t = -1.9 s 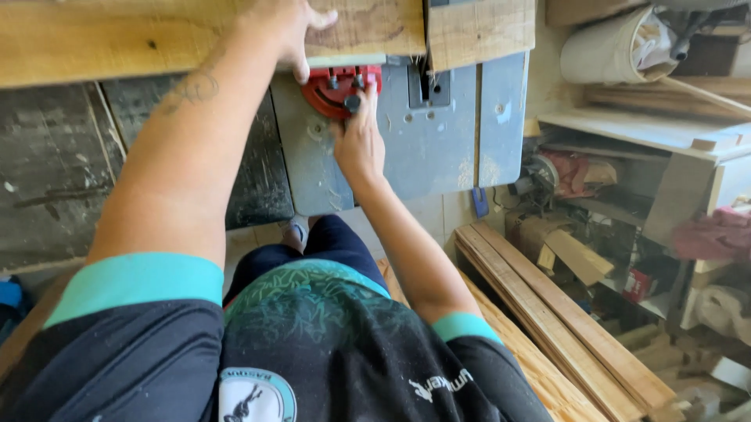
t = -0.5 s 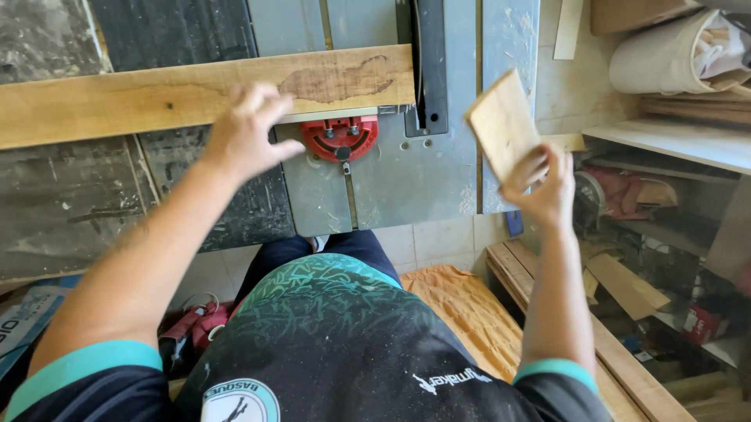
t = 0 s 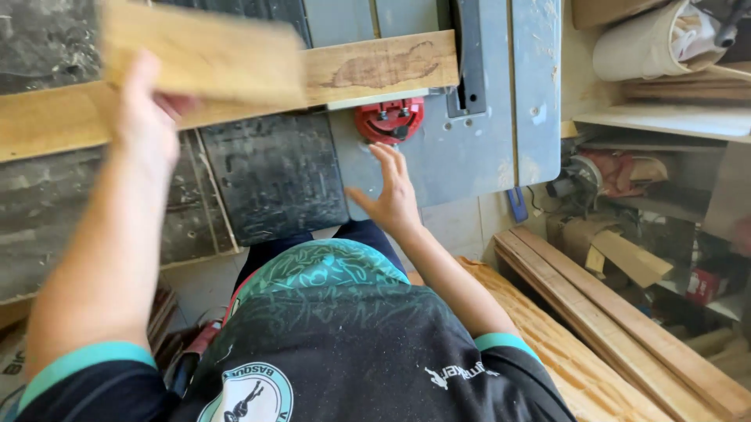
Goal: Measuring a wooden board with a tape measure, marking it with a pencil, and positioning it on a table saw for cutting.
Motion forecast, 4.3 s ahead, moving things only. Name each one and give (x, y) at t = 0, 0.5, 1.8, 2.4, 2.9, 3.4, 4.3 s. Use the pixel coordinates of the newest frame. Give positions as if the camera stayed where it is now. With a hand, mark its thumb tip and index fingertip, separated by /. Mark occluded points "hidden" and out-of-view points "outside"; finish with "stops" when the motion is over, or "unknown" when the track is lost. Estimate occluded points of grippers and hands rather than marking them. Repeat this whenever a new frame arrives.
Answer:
long wooden board with dark stain: (223, 105) (223, 105) (503, 374) (617, 406) (645, 361) (610, 347) (597, 343)
left hand: (152, 51)/(150, 55) (152, 50)/(65, 8) (376, 362)/(407, 323) (406, 314)/(406, 287) (470, 291)/(463, 271) (520, 305)/(513, 287) (535, 275)/(530, 259)
right hand: (349, 192)/(370, 147) (317, 228)/(325, 216) (495, 407)/(500, 379) (607, 389)/(600, 386) (634, 342)/(617, 344) (607, 322)/(577, 325) (604, 338)/(578, 348)

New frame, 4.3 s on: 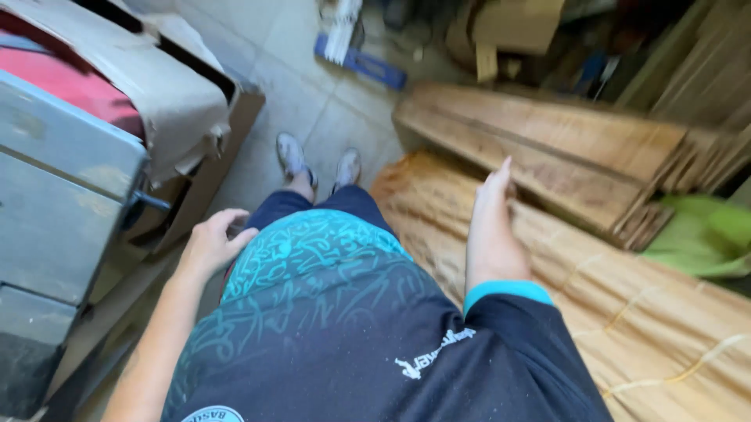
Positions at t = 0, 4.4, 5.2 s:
long wooden board with dark knot: hidden (44, 278) (64, 318)
red miter gauge: hidden outside (2, 302)
left hand: (254, 232)/(247, 214) outside outside
right hand: (518, 154)/(512, 179) outside outside

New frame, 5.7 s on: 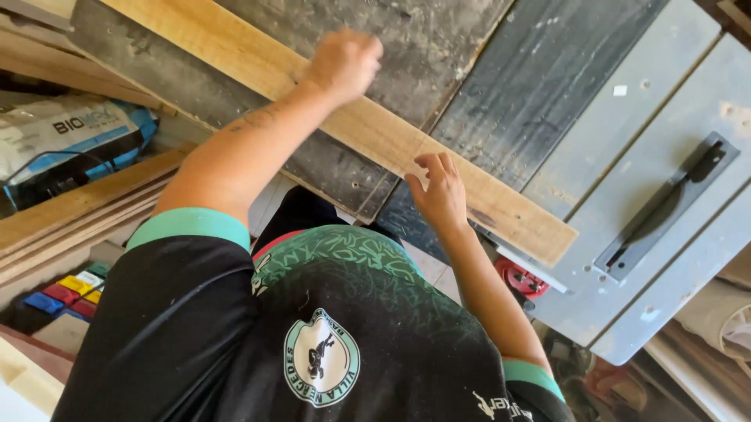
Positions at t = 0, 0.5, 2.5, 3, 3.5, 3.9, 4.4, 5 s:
yellow and black tape measure: hidden outside (305, 96) (482, 208) (527, 235) (530, 237) (505, 226) (500, 225)
red pencil: hidden outside hidden (299, 83) (300, 81) (294, 88) (238, 41) (472, 161)
left hand: (374, 60)/(367, 58) outside unknown
right hand: (410, 176)/(418, 160) outside (302, 67)/(316, 82) (477, 181)/(483, 197) (536, 213)/(536, 224) (534, 214)/(537, 234) (510, 204)/(509, 220) (506, 203)/(504, 217)

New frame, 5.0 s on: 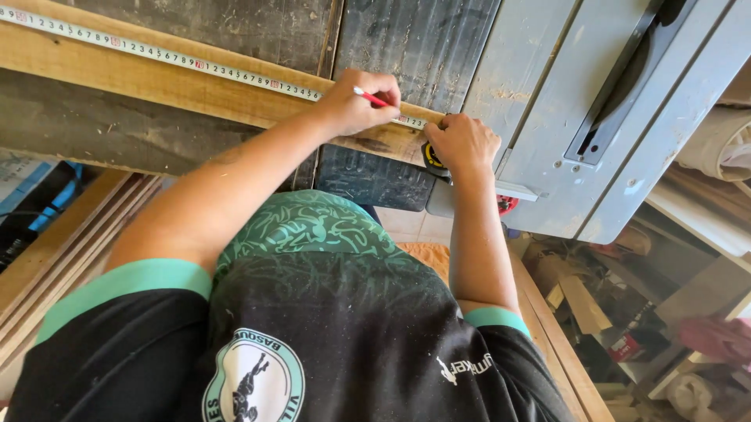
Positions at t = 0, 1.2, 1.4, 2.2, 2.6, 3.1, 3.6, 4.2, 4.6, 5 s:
long wooden board with dark knot: (223, 84) (223, 84) (223, 84) (223, 84) (223, 84) (174, 58) (249, 75) (333, 102) (360, 108) (395, 127)
yellow and black tape measure: (434, 156) (434, 158) (434, 158) (341, 220) (321, 199) outside outside hidden hidden hidden
red pencil: (373, 98) (387, 99) (387, 99) (260, 189) (261, 146) hidden hidden hidden hidden hidden
left hand: (398, 112)/(393, 111) (407, 111)/(405, 113) (406, 110)/(405, 113) (273, 208)/(258, 205) (280, 171)/(276, 149) outside unknown
right hand: (433, 129)/(439, 142) (433, 132)/(439, 144) (433, 131)/(439, 145) (315, 198)/(313, 191) (299, 166)/(313, 163) (218, 114)/(229, 53) (277, 131)/(268, 66) (401, 190)/(430, 169) (474, 227)/(517, 235) (472, 219)/(519, 212)

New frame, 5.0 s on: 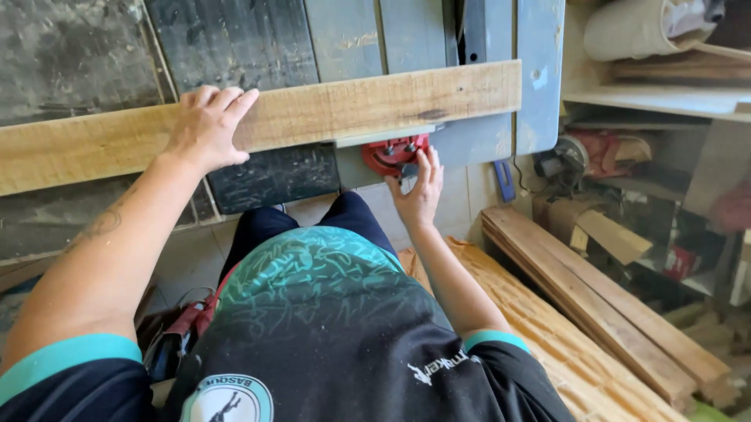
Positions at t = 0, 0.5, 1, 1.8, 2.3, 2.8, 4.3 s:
long wooden board with dark knot: (264, 121) (305, 116) (301, 108) (305, 106) (309, 102) (310, 91) (312, 88)
red miter gauge: (394, 154) (397, 152) (395, 144) (394, 144) (392, 143) (394, 132) (392, 130)
left hand: (242, 156)/(254, 93) (344, 170)/(349, 87) (329, 135)/(373, 106) (347, 142)/(377, 69) (345, 138)/(376, 73) (350, 133)/(380, 59) (353, 124)/(383, 51)
right hand: (386, 177)/(420, 148) (391, 169)/(419, 146) (389, 165)/(417, 142) (389, 164)/(416, 142) (380, 166)/(415, 140) (388, 156)/(416, 134) (385, 150)/(413, 127)

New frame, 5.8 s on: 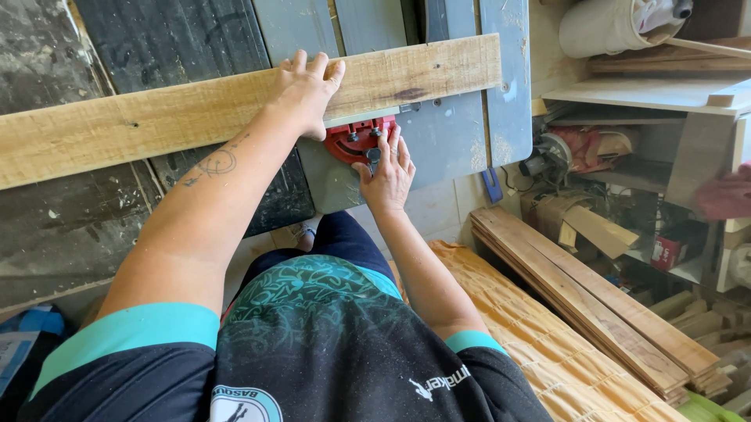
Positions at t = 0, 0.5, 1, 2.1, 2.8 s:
long wooden board with dark knot: (252, 108) (251, 92) (257, 81) (260, 53) (233, 45)
red miter gauge: (361, 138) (359, 128) (355, 121) (350, 98) (345, 81)
left hand: (320, 136)/(341, 61) (317, 125)/(339, 50) (315, 117)/(336, 40) (307, 93)/(330, 10) (301, 83)/outside
right hand: (355, 162)/(383, 133) (354, 154)/(381, 123) (351, 147)/(379, 116) (345, 127)/(373, 94) (399, 100)/(411, 88)

